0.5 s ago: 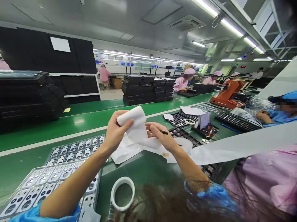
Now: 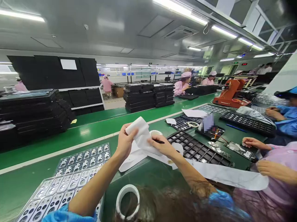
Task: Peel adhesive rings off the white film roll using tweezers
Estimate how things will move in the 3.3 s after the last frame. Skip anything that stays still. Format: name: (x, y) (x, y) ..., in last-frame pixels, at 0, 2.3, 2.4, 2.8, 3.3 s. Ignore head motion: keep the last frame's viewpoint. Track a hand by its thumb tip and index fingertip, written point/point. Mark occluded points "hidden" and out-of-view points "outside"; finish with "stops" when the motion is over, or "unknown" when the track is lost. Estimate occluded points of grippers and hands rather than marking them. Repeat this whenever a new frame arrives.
white film roll with long unrolled strip: (138, 129) (138, 145) (140, 143) (134, 151) (114, 145)
black tweezers: (158, 141) (150, 159) (152, 157) (154, 168) (192, 198)
left hand: (139, 128)/(132, 126) (148, 139)/(148, 139) (146, 142)/(145, 141) (139, 151)/(135, 151) (122, 139)/(118, 143)
right hand: (147, 138)/(152, 145) (147, 147)/(148, 151) (147, 149)/(147, 152) (148, 159)/(144, 159) (186, 184)/(182, 182)

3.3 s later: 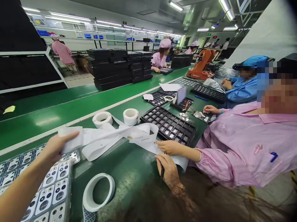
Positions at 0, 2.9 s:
white film roll with long unrolled strip: (71, 138) (17, 132)
left hand: (82, 128)/(78, 133) (27, 123)/(27, 123)
right hand: (158, 157)/(155, 156) (112, 165)/(107, 162)

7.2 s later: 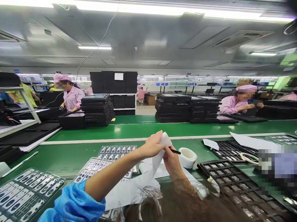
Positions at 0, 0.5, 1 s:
white film roll with long unrolled strip: (163, 142) (170, 149) (163, 149)
black tweezers: (174, 151) (185, 158) (186, 161)
left hand: (164, 146)/(163, 133) (178, 164)/(173, 136) (153, 159)/(170, 149)
right hand: (161, 144)/(161, 144) (175, 150)/(168, 158) (173, 161)/(169, 162)

